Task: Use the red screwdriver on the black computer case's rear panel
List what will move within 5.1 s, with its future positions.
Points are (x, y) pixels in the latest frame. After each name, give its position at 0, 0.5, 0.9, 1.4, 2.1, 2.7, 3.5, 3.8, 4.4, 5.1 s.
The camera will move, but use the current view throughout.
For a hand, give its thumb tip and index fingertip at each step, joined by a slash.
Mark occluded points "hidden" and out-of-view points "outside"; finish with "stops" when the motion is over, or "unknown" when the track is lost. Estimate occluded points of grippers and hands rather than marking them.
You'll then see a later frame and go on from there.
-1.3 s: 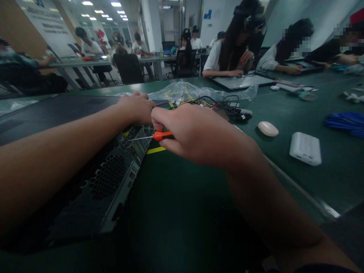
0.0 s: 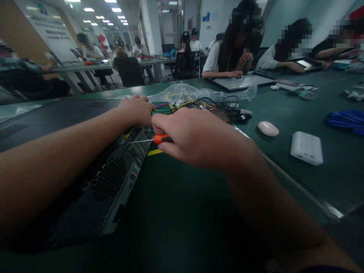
right hand: (161, 138)/(162, 135) (161, 139)/(159, 132) (157, 136)/(163, 138) (162, 137)/(155, 129) (163, 137)/(157, 130) (157, 137)/(165, 142) (163, 138)/(159, 132) (163, 137)/(154, 128) (163, 139)/(157, 131) (164, 138)/(161, 134)

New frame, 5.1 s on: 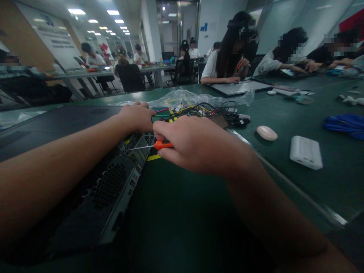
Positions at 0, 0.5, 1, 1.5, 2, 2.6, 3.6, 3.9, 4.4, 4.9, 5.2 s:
left hand: (153, 127)/(156, 116) (155, 128)/(156, 116) (156, 128)/(156, 116) (153, 125)/(155, 116) (154, 124)/(155, 116) (155, 125)/(156, 117) (156, 118)/(157, 111) (149, 112)/(157, 109) stops
right hand: (164, 144)/(161, 140) (163, 145)/(161, 141) (158, 144)/(163, 144) (165, 144)/(159, 138) (163, 143)/(159, 139) (163, 144)/(158, 137) (163, 145)/(158, 139) (162, 146)/(158, 139) (163, 146)/(158, 137) (159, 148)/(160, 140) (162, 144)/(154, 135)

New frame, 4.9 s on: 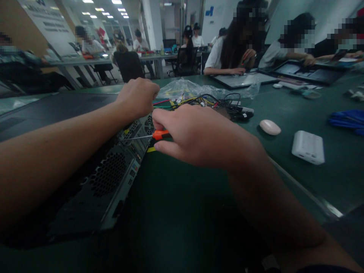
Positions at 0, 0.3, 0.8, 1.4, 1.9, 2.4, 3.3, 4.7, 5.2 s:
left hand: (150, 101)/(155, 101) (149, 103)/(153, 102) (154, 102)/(158, 101) (160, 104)/(156, 102) (157, 111)/(159, 105) (158, 108)/(155, 104) (157, 108)/(152, 101) (158, 105)/(148, 101) (167, 111)/(150, 98)
right hand: (160, 138)/(161, 129) (163, 134)/(155, 124) (163, 134)/(158, 127) (164, 136)/(161, 132) (164, 136)/(162, 132) (164, 133)/(163, 133) (156, 138)/(163, 136) (164, 132)/(162, 132) (166, 133)/(162, 132)

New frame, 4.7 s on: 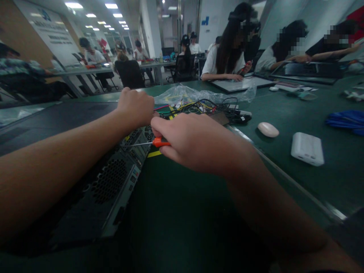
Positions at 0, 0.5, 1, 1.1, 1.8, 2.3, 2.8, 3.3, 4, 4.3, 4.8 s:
left hand: (157, 112)/(148, 109) (166, 117)/(150, 105) (158, 109)/(151, 105) (157, 108)/(151, 105) (148, 107)/(149, 105) stops
right hand: (163, 138)/(161, 138) (165, 139)/(161, 138) (164, 143)/(162, 138) (164, 142)/(163, 140) (154, 141)/(164, 147) (163, 139)/(161, 136) (164, 143)/(160, 138) (166, 144)/(165, 144) (164, 143)/(166, 145) (160, 144)/(167, 147) (163, 144)/(161, 140)

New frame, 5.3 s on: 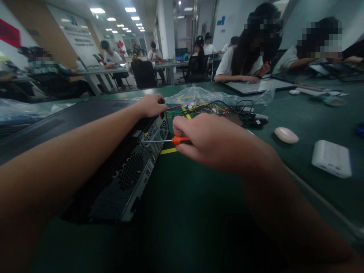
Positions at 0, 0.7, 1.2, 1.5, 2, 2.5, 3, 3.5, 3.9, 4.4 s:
right hand: (180, 142)/(181, 139) (180, 143)/(183, 141) (180, 143)/(184, 142) (177, 142)/(186, 146) (180, 146)/(181, 139) (181, 147)/(184, 146) (180, 147)/(184, 146) (178, 144)/(183, 146) (176, 144)/(176, 134) (182, 140)/(176, 133)

